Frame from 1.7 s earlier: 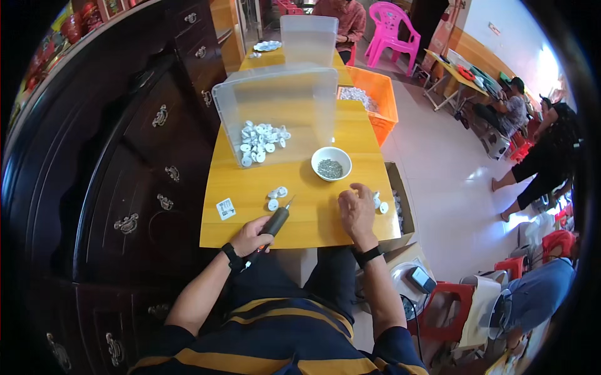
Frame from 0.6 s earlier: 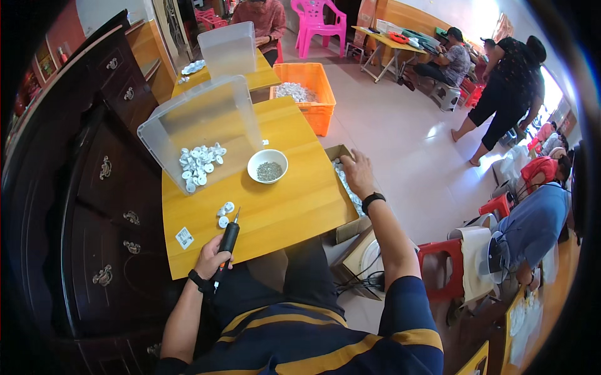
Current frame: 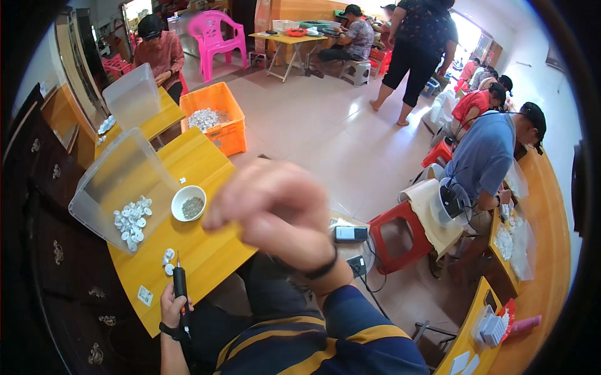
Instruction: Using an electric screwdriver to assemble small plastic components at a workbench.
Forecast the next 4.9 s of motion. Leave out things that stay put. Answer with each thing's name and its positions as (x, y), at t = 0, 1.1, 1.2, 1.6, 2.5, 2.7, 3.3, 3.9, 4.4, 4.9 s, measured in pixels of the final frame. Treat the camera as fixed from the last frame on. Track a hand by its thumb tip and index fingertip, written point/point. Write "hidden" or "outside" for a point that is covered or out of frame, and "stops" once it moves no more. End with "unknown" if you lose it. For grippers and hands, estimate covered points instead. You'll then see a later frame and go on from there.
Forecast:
right hand: (243, 222)/(238, 220) outside outside (266, 285)/(276, 282) (185, 203)/(184, 203) (187, 208)/(188, 208) (187, 210)/(189, 211) (184, 203)/(182, 202) (182, 236)/(182, 235) (175, 248)/(175, 245)

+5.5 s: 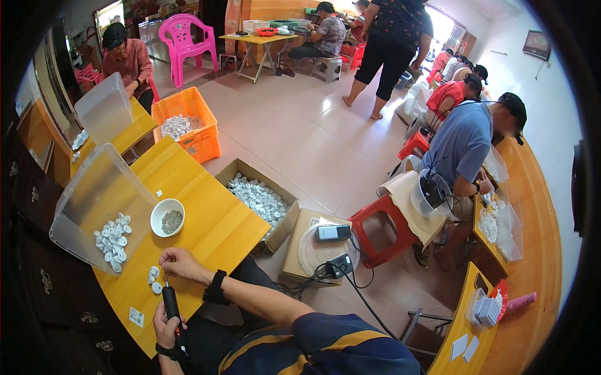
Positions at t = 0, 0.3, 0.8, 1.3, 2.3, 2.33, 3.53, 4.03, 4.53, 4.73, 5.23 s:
round white plastic component: (154, 271) (154, 271) (154, 271) (154, 271) (167, 262) (166, 263) (171, 264) stops
right hand: (162, 265)/(161, 263) (163, 266)/(162, 264) (172, 261)/(170, 258) (167, 263)/(160, 254) (170, 257)/(167, 255) (170, 259)/(167, 256) (174, 264)/(169, 258) (177, 266)/(171, 259) stops

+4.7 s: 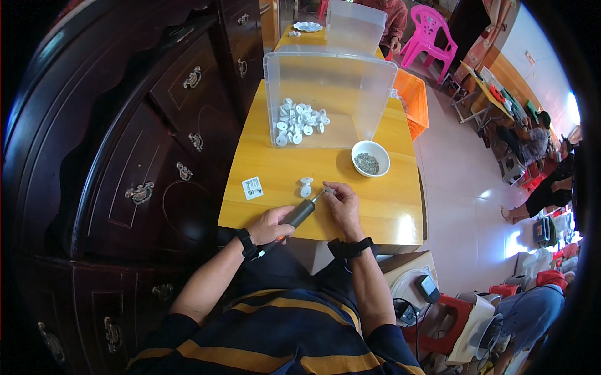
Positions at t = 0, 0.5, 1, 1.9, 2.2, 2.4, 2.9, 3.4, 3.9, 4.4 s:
round white plastic component: (329, 189) (329, 190) (329, 191) (326, 189) (336, 189) hidden hidden hidden hidden (384, 202)
right hand: (325, 194)/(325, 184) (325, 195)/(326, 184) (325, 193)/(325, 183) (323, 190)/(323, 183) (333, 188)/(330, 184) (359, 192)/(360, 189) (373, 162)/(371, 162) (357, 156)/(356, 156) (361, 154)/(362, 156) (315, 178)/(318, 176)

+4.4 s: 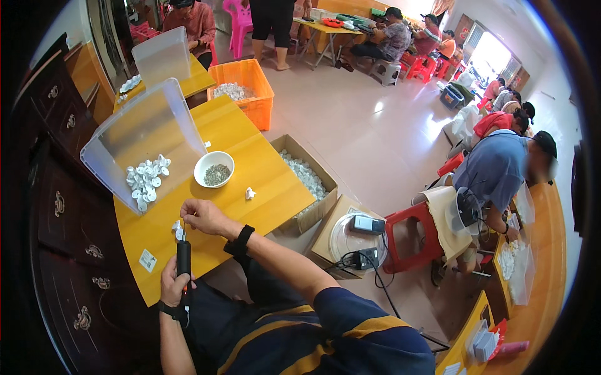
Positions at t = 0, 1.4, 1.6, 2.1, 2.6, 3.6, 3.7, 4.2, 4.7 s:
round white plastic component: (177, 226) (179, 223) (182, 218) (188, 207) (195, 211) (198, 213) (197, 214) (200, 212) (196, 205)
right hand: (184, 218)/(185, 215) (179, 220)/(184, 214) (180, 222)/(184, 215) (188, 211)/(186, 208) (194, 213)/(192, 205) (198, 214)/(195, 208) (198, 216)/(195, 210) (201, 215)/(197, 206) (195, 215)/(195, 212)

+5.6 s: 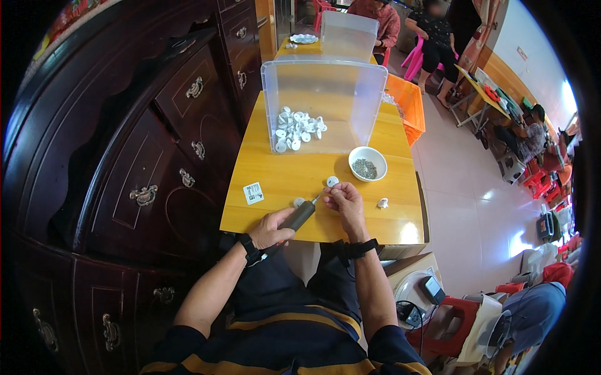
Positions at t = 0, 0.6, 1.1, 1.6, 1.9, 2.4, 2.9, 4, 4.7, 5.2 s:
round white plastic component: (332, 181) (332, 181) (332, 181) (332, 181) (333, 184) (329, 190) stops
right hand: (333, 188)/(332, 187) (329, 188)/(331, 184) (326, 190)/(328, 185) (337, 180)/(343, 174) (330, 182)/(334, 176) (326, 190)/(327, 184) stops

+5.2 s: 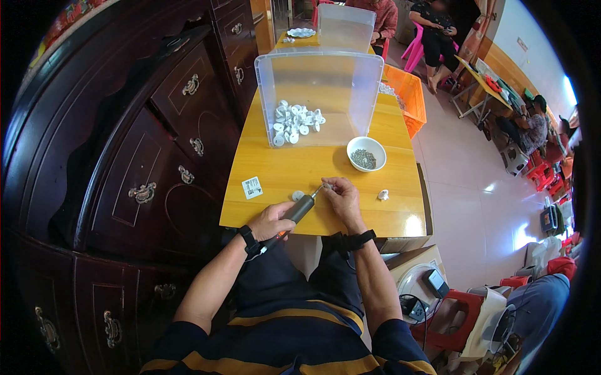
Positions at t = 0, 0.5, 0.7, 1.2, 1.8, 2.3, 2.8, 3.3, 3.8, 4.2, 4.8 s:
round white plastic component: (327, 186) (327, 187) (324, 186) (336, 183) hidden hidden hidden hidden (379, 199) stops
right hand: (324, 188)/(325, 179) (324, 190)/(324, 181) (322, 186)/(322, 180) (330, 183)/(331, 175) (379, 180)/(382, 172) (358, 158)/(360, 157) (362, 157)/(365, 157) (357, 155)/(357, 157) (334, 178)/(333, 177) (330, 181)/(328, 180) (328, 181)/(325, 178)

